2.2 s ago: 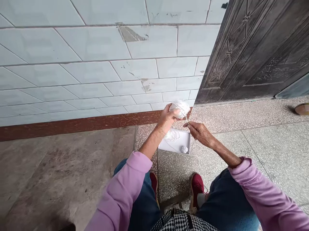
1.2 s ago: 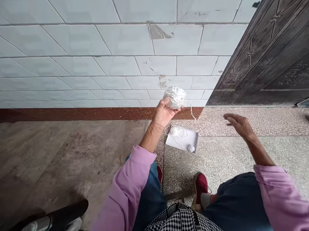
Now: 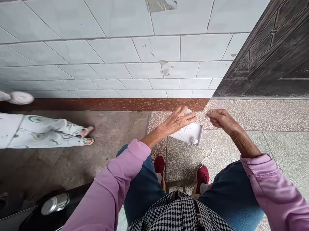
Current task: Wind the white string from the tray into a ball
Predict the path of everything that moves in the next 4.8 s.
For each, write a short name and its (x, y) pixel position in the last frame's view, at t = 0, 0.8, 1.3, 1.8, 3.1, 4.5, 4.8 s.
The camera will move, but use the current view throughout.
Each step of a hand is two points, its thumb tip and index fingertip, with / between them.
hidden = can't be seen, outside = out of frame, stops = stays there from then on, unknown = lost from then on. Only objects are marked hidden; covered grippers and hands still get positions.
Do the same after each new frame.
large ball of white string: (189, 115) (193, 118) (194, 119) (190, 118) (189, 101) (156, 83) (189, 92)
left hand: (182, 118)/(193, 119) (185, 123)/(199, 123) (187, 123)/(200, 124) (183, 122)/(194, 122) (192, 108)/(188, 95) (145, 76)/(157, 77) (180, 85)/(189, 86)
right hand: (204, 114)/(207, 118) (203, 113)/(201, 111) (201, 111)/(203, 112) (203, 115)/(202, 116) (202, 125)/(202, 134) (232, 120)/(237, 122) (198, 106)/(194, 103)

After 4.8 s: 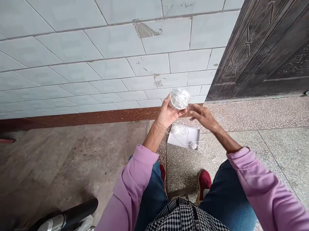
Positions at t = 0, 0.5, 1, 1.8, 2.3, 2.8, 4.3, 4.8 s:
large ball of white string: (180, 99) (184, 105) (179, 97) (107, 100) (104, 116) (165, 104) (186, 93) (133, 88)
left hand: (170, 93)/(180, 93) (189, 110)/(182, 99) (168, 96)/(180, 90) (99, 100)/(107, 98) (99, 114)/(102, 112) (160, 102)/(165, 97) (180, 95)/(186, 88) (127, 89)/(132, 87)
right hand: (189, 111)/(186, 108) (189, 120)/(192, 126) (201, 116)/(202, 121) (234, 134)/(238, 137) (286, 137)/(288, 139) (233, 114)/(231, 113) (215, 116)/(216, 123) (273, 128)/(274, 137)

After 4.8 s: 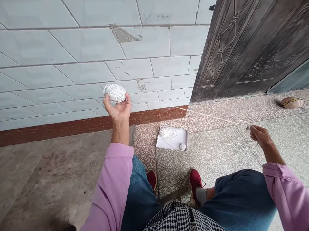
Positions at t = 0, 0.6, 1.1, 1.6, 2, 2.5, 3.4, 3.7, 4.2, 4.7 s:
large ball of white string: (115, 93) (159, 95) (167, 96) (175, 107) (181, 108) (176, 107) (189, 116) (186, 112) (181, 113) (188, 121)
left hand: (108, 95)/(114, 93) (152, 94)/(159, 91) (162, 95)/(165, 95) (179, 113)/(173, 103) (176, 110)/(180, 107) (175, 109)/(175, 106) (187, 115)/(191, 111) (186, 113)/(188, 109) (185, 116)/(182, 107) (188, 116)/(193, 119)
right hand: (246, 123)/(248, 130) (215, 115)/(214, 117) (178, 112)/(180, 119) (184, 111)/(185, 118) (182, 110)/(189, 117) (177, 118)/(182, 124) (192, 110)/(198, 117) (188, 116)/(194, 123) (182, 123)/(185, 129) (193, 111)/(199, 118)

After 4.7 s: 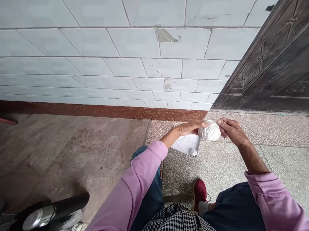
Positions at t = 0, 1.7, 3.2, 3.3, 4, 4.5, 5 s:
large ball of white string: (210, 131) (189, 104) (204, 112) (204, 112) (211, 121) (202, 112) (205, 115)
left hand: (211, 126)/(214, 129) (182, 96)/(194, 99) (199, 101)/(211, 106) (198, 101)/(210, 106) (209, 111)/(214, 116) (199, 101)/(208, 105) (206, 106)/(206, 110)
right hand: (216, 121)/(221, 129) (226, 115)/(225, 111) (223, 117)/(225, 119) (224, 116)/(225, 118) (221, 118)/(224, 119) (227, 118)/(224, 122) (211, 133)/(213, 136)

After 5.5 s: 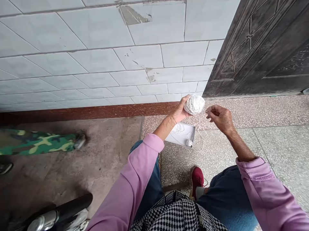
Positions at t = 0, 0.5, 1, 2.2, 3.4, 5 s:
large ball of white string: (195, 105) (191, 101) (198, 131) (203, 115) (201, 120) (163, 92)
left hand: (191, 94)/(197, 96) (185, 90)/(193, 91) (198, 136)/(202, 126) (203, 110)/(206, 111) (207, 115)/(201, 116) (157, 85)/(163, 86)
right hand: (207, 113)/(207, 112) (205, 113)/(208, 113) (206, 114)/(209, 118) (202, 117)/(200, 110) (214, 110)/(213, 115) unknown

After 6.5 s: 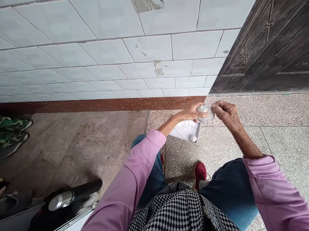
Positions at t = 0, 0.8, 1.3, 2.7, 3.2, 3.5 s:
large ball of white string: hidden (201, 124) (198, 126) (205, 124) (188, 79) (189, 85)
right hand: (211, 105)/(215, 113) (220, 111)/(215, 110) (208, 117)/(210, 119) (216, 116)/(218, 118) (241, 122)/(246, 124) (259, 132)/(267, 140)

